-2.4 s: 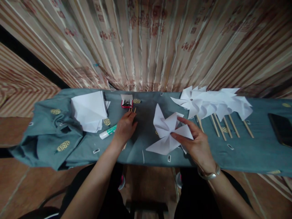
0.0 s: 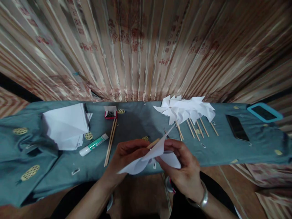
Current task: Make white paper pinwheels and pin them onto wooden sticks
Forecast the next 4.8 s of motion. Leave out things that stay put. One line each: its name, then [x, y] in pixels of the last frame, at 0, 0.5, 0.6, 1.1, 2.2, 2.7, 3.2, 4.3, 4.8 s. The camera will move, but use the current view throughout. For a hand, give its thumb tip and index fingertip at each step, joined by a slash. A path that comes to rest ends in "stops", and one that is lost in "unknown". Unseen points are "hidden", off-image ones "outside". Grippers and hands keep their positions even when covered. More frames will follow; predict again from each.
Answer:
white paper pinwheel: [153, 157] [149, 149] [149, 150] [148, 150] [164, 164] [164, 165] [162, 165] [162, 159] [162, 162]
wooden stick: [150, 147] [140, 144] [139, 147] [142, 146] [149, 148] [150, 148] [152, 148] [160, 146] [150, 148]
left hand: [151, 151]/[151, 147] [148, 143]/[146, 144] [147, 143]/[144, 144] [147, 144]/[147, 144] [149, 149]/[150, 149] [149, 152]/[150, 150] [147, 152]/[150, 152] [140, 151]/[145, 153] [138, 152]/[145, 153]
right hand: [157, 158]/[162, 145] [152, 150]/[150, 147] [152, 148]/[151, 148] [150, 153]/[149, 150] [186, 167]/[171, 151] [183, 170]/[170, 152] [178, 166]/[170, 150] [173, 158]/[168, 148] [177, 162]/[166, 149]

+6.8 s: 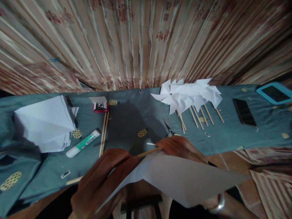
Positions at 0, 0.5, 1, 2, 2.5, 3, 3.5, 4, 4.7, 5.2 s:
white paper pinwheel: [160, 171] [157, 169] [154, 165] [149, 118] [148, 109] [148, 104] [141, 101] [146, 101] [148, 107] [139, 116]
wooden stick: [123, 162] [122, 161] [119, 159] [134, 134] [137, 129] [136, 128] [134, 128] [135, 127] [136, 124] [125, 122]
left hand: [125, 177]/[136, 163] [125, 168]/[132, 161] [123, 166]/[132, 159] [134, 140]/[135, 138] [139, 135]/[138, 129] [139, 132]/[135, 127] [138, 131]/[135, 125] [138, 133]/[136, 124] [138, 133]/[134, 125] [130, 129]/[129, 123]
right hand: [166, 163]/[158, 148] [161, 160]/[154, 148] [156, 158]/[151, 145] [172, 117]/[167, 103] [171, 108]/[171, 102] [165, 111]/[163, 114] [156, 123]/[150, 118] [152, 123]/[151, 123] [160, 118]/[159, 123] [147, 127]/[147, 127]

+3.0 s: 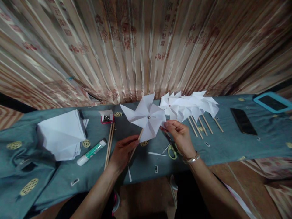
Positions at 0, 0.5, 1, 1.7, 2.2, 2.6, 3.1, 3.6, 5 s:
white paper pinwheel: [149, 117] [143, 115] [147, 114] [149, 119] [142, 128] [133, 129] [142, 140] [145, 142] [165, 159]
wooden stick: [139, 138] [137, 138] [138, 138] [139, 135] [130, 133] [125, 132] [136, 131] [143, 135] [147, 147]
left hand: [141, 142]/[138, 137] [140, 141]/[138, 135] [141, 143]/[139, 134] [141, 143]/[137, 135] [134, 139]/[133, 134] [136, 138]/[133, 132] [145, 146]/[141, 140] [148, 148]/[147, 142] [141, 150]/[146, 146]
right hand: [163, 123]/[162, 125] [156, 134]/[151, 129] [153, 134]/[152, 134] [160, 130]/[159, 134] [148, 137]/[149, 137] [140, 146]/[142, 144] [153, 140]/[152, 125] [149, 147]/[149, 143] [170, 160]/[164, 148]

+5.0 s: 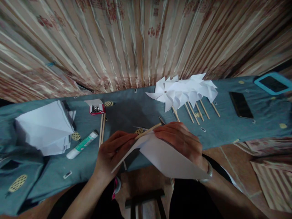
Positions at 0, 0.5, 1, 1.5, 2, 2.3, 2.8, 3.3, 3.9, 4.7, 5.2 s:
white paper pinwheel: [157, 149] [158, 151] [160, 152] [157, 151] [158, 153] [157, 153] [156, 151] [154, 152] [149, 152] [132, 170] [127, 166]
wooden stick: [138, 137] [137, 141] [137, 141] [136, 142] [135, 144] [134, 145] [134, 145] [132, 148] [130, 151] [127, 178] [126, 193]
left hand: [131, 141]/[137, 136] [131, 143]/[139, 142] [132, 143]/[139, 141] [130, 145]/[138, 142] [126, 151]/[137, 146] [125, 153]/[137, 146] [124, 154]/[134, 146] [121, 158]/[130, 150] [119, 162]/[127, 153] [128, 190]/[128, 204] [127, 188]/[131, 191]
right hand: [162, 150]/[155, 138] [160, 149]/[156, 137] [161, 151]/[154, 138] [159, 155]/[155, 139] [159, 154]/[154, 140] [156, 154]/[155, 137] [160, 148]/[154, 128] [155, 150]/[149, 137] [157, 150]/[146, 140] [135, 166]/[137, 166] [131, 162]/[130, 160]

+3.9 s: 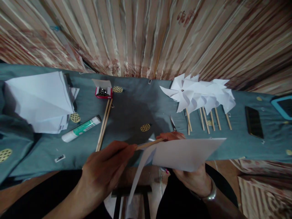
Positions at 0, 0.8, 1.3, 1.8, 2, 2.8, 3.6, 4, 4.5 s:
white paper pinwheel: [162, 153] [133, 167] [128, 161] [127, 162] [127, 162] [128, 160] [128, 157] stops
wooden stick: [138, 147] [127, 175] [122, 189] [119, 203] [121, 203] [121, 204] hidden hidden hidden
left hand: [124, 158]/[134, 149] [125, 187]/[123, 202] [125, 186]/[128, 188] [124, 186]/[129, 188] [126, 188]/[129, 190] [127, 186]/[129, 186] [124, 182]/[130, 182] [123, 181]/[131, 180] [124, 180]/[131, 179]
right hand: [169, 152]/[161, 139] [137, 164]/[139, 164] [132, 158]/[132, 155] [130, 158]/[132, 158] [130, 157]/[132, 157] [131, 155]/[133, 154] [132, 154]/[134, 155] stops

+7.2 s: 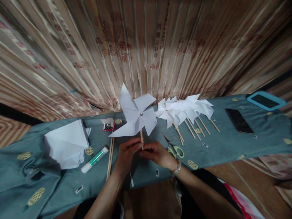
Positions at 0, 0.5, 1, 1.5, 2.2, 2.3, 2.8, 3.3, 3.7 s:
white paper pinwheel: [140, 114] [146, 117] [143, 116] [148, 119] [146, 119] [145, 119] [149, 121] [150, 122] [148, 120]
wooden stick: [142, 137] [144, 140] [143, 143] [145, 146] [144, 143] [144, 145] [147, 143] [146, 146] [145, 148]
left hand: [143, 143]/[142, 140] [146, 144]/[145, 142] [144, 143]/[145, 142] [146, 146]/[145, 143] [145, 145]/[145, 142] [145, 145]/[144, 142] [148, 146]/[148, 144] [147, 146]/[147, 143] [146, 146]/[145, 143]
right hand: [139, 153]/[142, 158] [156, 129]/[156, 125] [155, 136]/[153, 142] [167, 124]/[165, 120] [147, 150]/[143, 153] [153, 146]/[150, 150] [160, 132]/[159, 124] [161, 131]/[161, 126] [152, 147]/[148, 147]

